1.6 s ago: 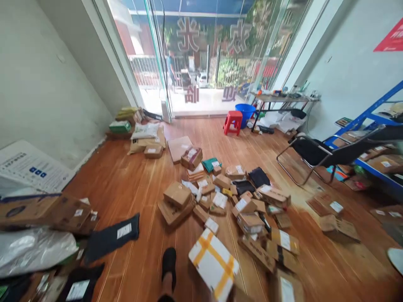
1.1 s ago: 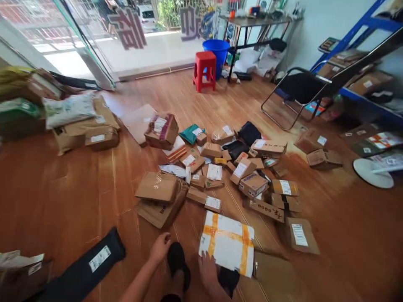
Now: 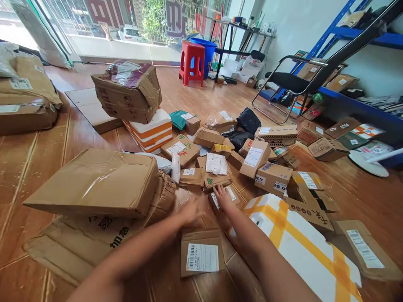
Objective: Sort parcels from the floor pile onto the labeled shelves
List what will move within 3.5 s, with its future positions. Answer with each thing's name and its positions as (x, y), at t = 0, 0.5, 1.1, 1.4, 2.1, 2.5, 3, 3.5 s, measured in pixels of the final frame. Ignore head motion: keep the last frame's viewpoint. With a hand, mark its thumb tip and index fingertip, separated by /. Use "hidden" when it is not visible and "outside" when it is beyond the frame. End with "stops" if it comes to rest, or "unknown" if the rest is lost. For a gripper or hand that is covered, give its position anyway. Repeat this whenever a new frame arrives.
flat white plastic mailer: (216, 164) (216, 164) (216, 164) (216, 162) (217, 172) (226, 181) (246, 200) hidden
small white plastic packet: (176, 168) (176, 168) (176, 168) (174, 158) (197, 180) (206, 174) (236, 214) (249, 202)
small cardboard box with white label: (224, 200) (205, 239) (199, 220) (199, 220) hidden hidden hidden hidden
cardboard box with barcode sticker: (192, 176) (196, 173) (209, 249) stops
left hand: (199, 203)/(198, 191) (196, 182)/(197, 167) (219, 275)/(224, 230) (185, 166)/(188, 159) (192, 181)/(192, 179) (200, 185)/(204, 179) (240, 200)/(242, 202) (248, 219)/(245, 204)
right hand: (220, 206)/(213, 188) (200, 271)/(199, 219) (219, 192)/(224, 186) (214, 171)/(213, 169) (216, 177)/(222, 173) unknown

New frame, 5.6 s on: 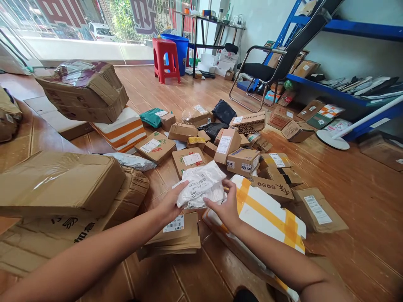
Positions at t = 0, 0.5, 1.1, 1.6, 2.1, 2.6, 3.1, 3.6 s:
flat white plastic mailer: (211, 195) (200, 197) (199, 185) (185, 164) (198, 166) (191, 166) (202, 172) (210, 184)
small white plastic packet: (200, 182) (198, 180) (191, 171) (200, 179) (202, 187) (201, 186) (197, 193) (196, 177)
left hand: (190, 182)/(195, 180) (187, 182)/(192, 180) (181, 177)/(186, 173) (189, 181)/(186, 177) (196, 193)/(188, 187) (192, 188)/(189, 183) (186, 187)/(186, 182) (186, 180)/(187, 180)
right hand: (206, 198)/(222, 180) (201, 204)/(197, 203) (197, 204)/(192, 195) (207, 187)/(204, 181) (203, 190)/(203, 178) (223, 186)/(204, 180) (206, 189)/(204, 180) (210, 187)/(211, 178)

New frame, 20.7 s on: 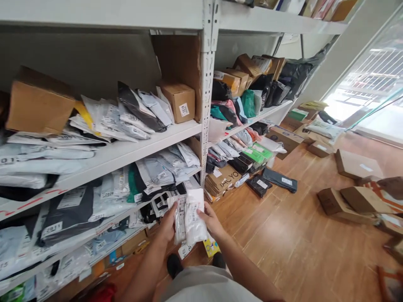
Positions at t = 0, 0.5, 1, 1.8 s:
flat white plastic mailer: (181, 218) (213, 225) (244, 231) (240, 226)
small white plastic packet: (195, 216) (242, 220) (250, 231) (246, 226)
right hand: (199, 212)/(198, 205) (245, 215)/(239, 208) (250, 227)/(252, 209) (248, 223)/(248, 212)

